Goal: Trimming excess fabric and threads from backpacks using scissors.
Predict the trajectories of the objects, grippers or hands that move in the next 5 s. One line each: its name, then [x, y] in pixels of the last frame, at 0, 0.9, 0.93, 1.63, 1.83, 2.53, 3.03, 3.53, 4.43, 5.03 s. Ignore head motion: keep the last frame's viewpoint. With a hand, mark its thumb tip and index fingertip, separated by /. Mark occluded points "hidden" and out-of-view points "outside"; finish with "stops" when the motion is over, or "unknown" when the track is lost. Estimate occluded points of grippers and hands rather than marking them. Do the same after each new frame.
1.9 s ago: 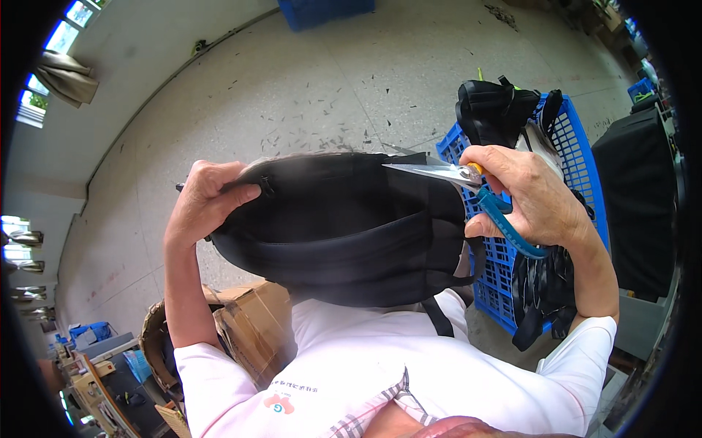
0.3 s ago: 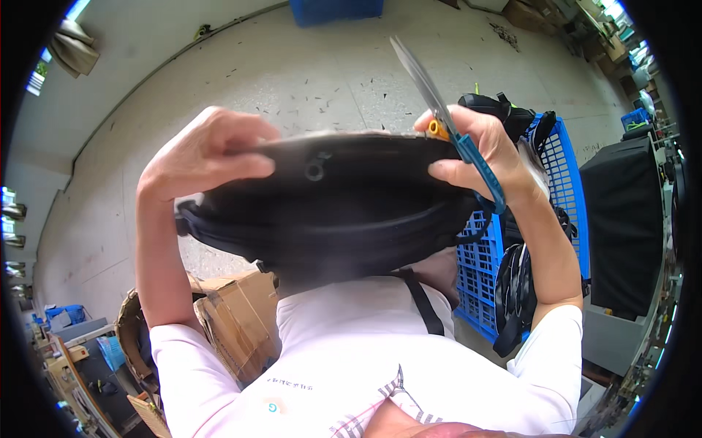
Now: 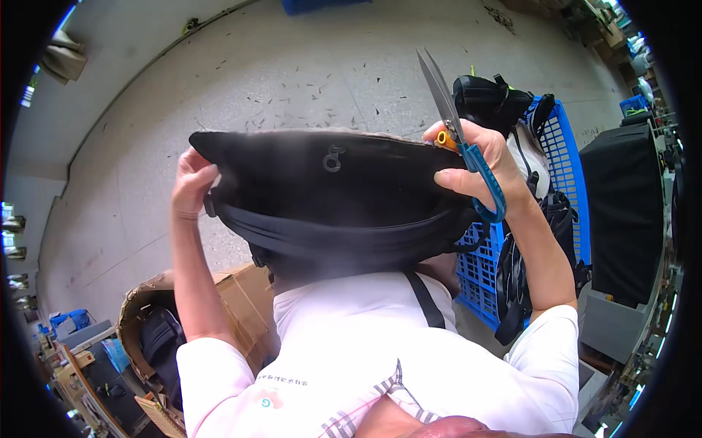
scissors with teal and yellow handles: [457, 135] [476, 141] [475, 141] [464, 135] [463, 132] [441, 131] [421, 125] [422, 129] [390, 130] [372, 130]
black backpack: [335, 203] [341, 198] [340, 199] [338, 200] [337, 204] [332, 199] [328, 198] [328, 200] [316, 201] [310, 204]
left hand: [221, 169]/[225, 142] [217, 163]/[219, 145] [217, 163]/[219, 145] [222, 166]/[227, 147] [218, 171]/[223, 150] [219, 171]/[224, 151] [220, 174]/[225, 152] [224, 173]/[229, 147] [227, 176]/[234, 149] [227, 177]/[230, 156]
right hand: [439, 178]/[429, 145] [477, 188]/[475, 132] [475, 186]/[474, 133] [460, 170]/[463, 128] [463, 172]/[459, 120] [439, 162]/[441, 124] [423, 158]/[418, 111] [424, 162]/[422, 117] [394, 170]/[388, 119] [375, 169]/[371, 121]

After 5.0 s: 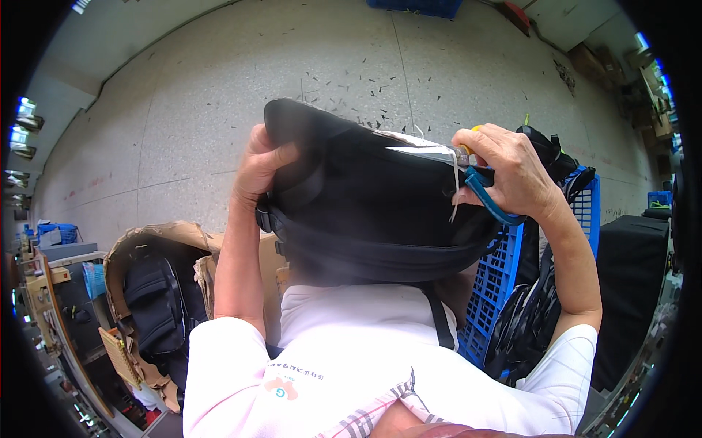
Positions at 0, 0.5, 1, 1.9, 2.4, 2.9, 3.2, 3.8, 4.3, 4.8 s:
scissors with teal and yellow handles: [461, 158] [445, 152] [465, 132] [400, 143] [539, 153] [547, 164] [521, 164] [431, 272] [552, 197] [533, 262]
black backpack: [373, 206] [369, 206] [365, 204] [354, 209] [306, 85] [424, 98] [396, 133] [368, 168] [389, 200] [405, 241]
left hand: [294, 148]/[303, 127] [295, 155]/[302, 132] [296, 157]/[303, 132] [324, 176]/[327, 154] [166, 146]/[167, 128] [257, 208]/[261, 196] [363, 14]/outside [296, 85]/[304, 71] [231, 140]/[231, 117] [207, 129]/[211, 117]
right hand: [451, 195]/[462, 148] [438, 193]/[448, 141] [447, 183]/[452, 129] [392, 203]/[404, 148] [542, 150]/[517, 125] [505, 178]/[515, 127] [483, 209]/[486, 150] [423, 268]/[437, 244] [524, 253]/[546, 179] [512, 312]/[510, 250]

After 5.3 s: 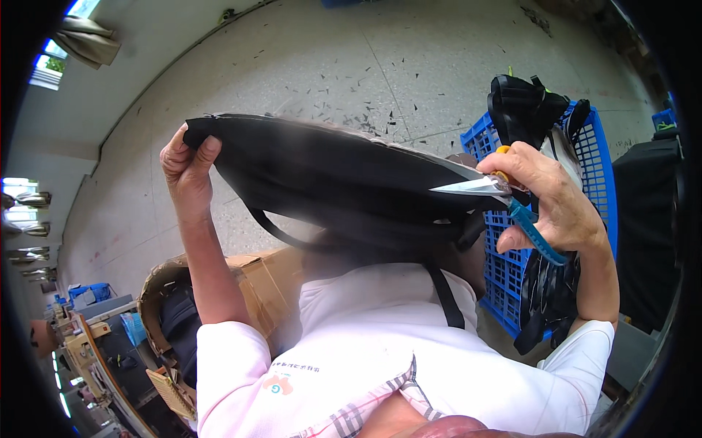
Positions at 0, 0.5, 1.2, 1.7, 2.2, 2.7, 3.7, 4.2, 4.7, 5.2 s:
scissors with teal and yellow handles: [497, 187] [458, 159] [439, 159] [442, 155] [425, 160] [413, 163] [392, 158] [381, 155] [365, 152] [357, 155]
black backpack: [346, 192] [335, 192] [315, 185] [312, 180] [313, 190] [311, 196] [303, 194] [300, 195] [299, 199] [295, 204]
left hand: [207, 146]/[196, 125] [213, 163]/[203, 142] [224, 148]/[222, 138] [223, 155]/[220, 142] [220, 167]/[212, 152] [215, 173]/[202, 156] [219, 175]/[213, 159] [222, 178]/[217, 164] [228, 180]/[220, 165] [230, 190]/[226, 169]
right hand: [496, 268]/[485, 176] [453, 214]/[453, 149] [436, 223]/[442, 149] [440, 207]/[449, 144] [425, 207]/[430, 148] [409, 211]/[414, 155] [386, 198]/[396, 150] [382, 199]/[387, 147] [364, 201]/[371, 146] [360, 206]/[361, 150]

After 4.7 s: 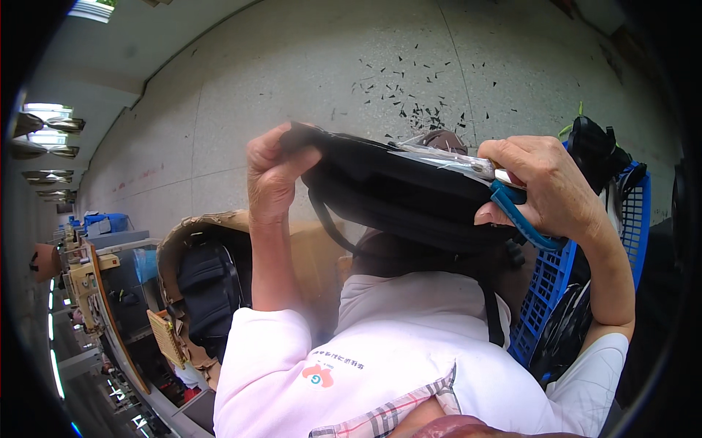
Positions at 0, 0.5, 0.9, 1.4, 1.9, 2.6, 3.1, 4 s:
scissors with teal and yellow handles: [485, 172] [478, 173] [478, 177] [495, 162] [497, 155] [509, 142] [512, 143] [533, 140]
black backpack: [400, 199] [401, 207] [399, 195] [411, 188] [417, 188] [428, 194] [433, 194] [448, 200]
left hand: [318, 155]/[314, 135] [325, 169]/[323, 143] [338, 156]/[332, 125] [370, 135]/[368, 115] [382, 136]/[381, 117] [423, 144]/[415, 122] [440, 155]/[436, 123] [475, 172]/[480, 135]
right hand: [474, 224]/[489, 167] [469, 228]/[480, 168] [466, 217]/[485, 175] [480, 220]/[494, 155] [479, 205]/[497, 155] [494, 194]/[514, 134] [499, 189]/[520, 137] [531, 197]/[538, 134]

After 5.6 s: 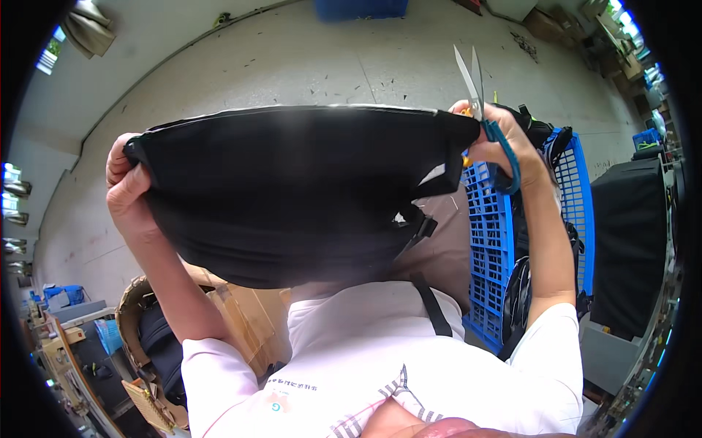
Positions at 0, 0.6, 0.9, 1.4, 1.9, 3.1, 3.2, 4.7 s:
scissors with teal and yellow handles: [483, 118] [455, 128] [467, 129] [474, 118] [412, 105] [550, 201] [551, 197] [433, 234]
black backpack: [302, 192] [340, 188] [376, 188] [316, 187] [158, 338] hidden hidden hidden
left hand: [152, 178]/[151, 143] [219, 156]/[210, 155] [283, 204]/[290, 209] [293, 184]/[297, 172] unknown
right hand: [463, 154]/[457, 110] [435, 142]/[437, 128] [448, 138]/[446, 128] [452, 122]/[439, 110] [395, 115]/[388, 91] [541, 200]/[548, 201] [542, 195]/[550, 196] [430, 247]/[443, 233]

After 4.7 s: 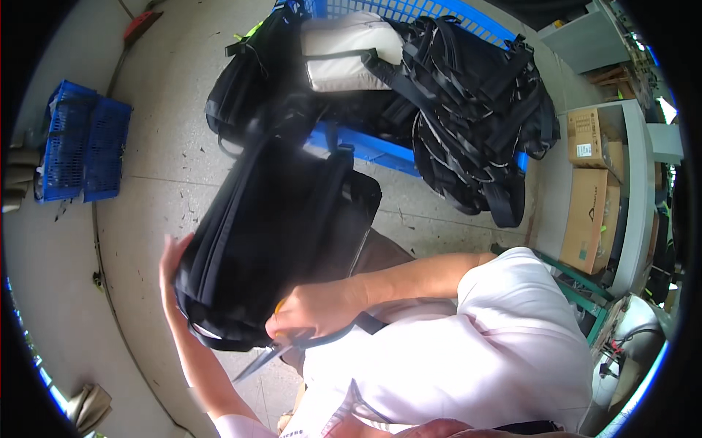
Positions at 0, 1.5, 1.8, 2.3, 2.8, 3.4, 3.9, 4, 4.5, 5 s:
scissors with teal and yellow handles: [283, 344] [224, 243] [258, 230] [281, 250] [220, 293] [185, 314] [195, 278] [189, 265] [209, 261] [224, 272]
black backpack: [274, 241] [255, 315] [257, 316] [254, 347] [255, 344] [238, 353] [250, 323] [257, 317] [258, 325] [258, 332]
left hand: [170, 235]/[198, 238] [188, 351]/[180, 337] [176, 350]/[167, 337] [187, 369]/[177, 361] [195, 385]/[185, 376] [200, 361]/[190, 357] [193, 326]/[191, 328] [200, 315]/[192, 314] [196, 352]/[184, 348] [202, 362]/[188, 357]
right hand: [297, 343]/[286, 336] [244, 280]/[229, 254] [274, 268]/[254, 240] [299, 282]/[270, 246] [275, 331]/[215, 276] [207, 323]/[175, 317] [218, 290]/[182, 276] [201, 260]/[174, 256] [272, 310]/[204, 241] [275, 304]/[219, 257]

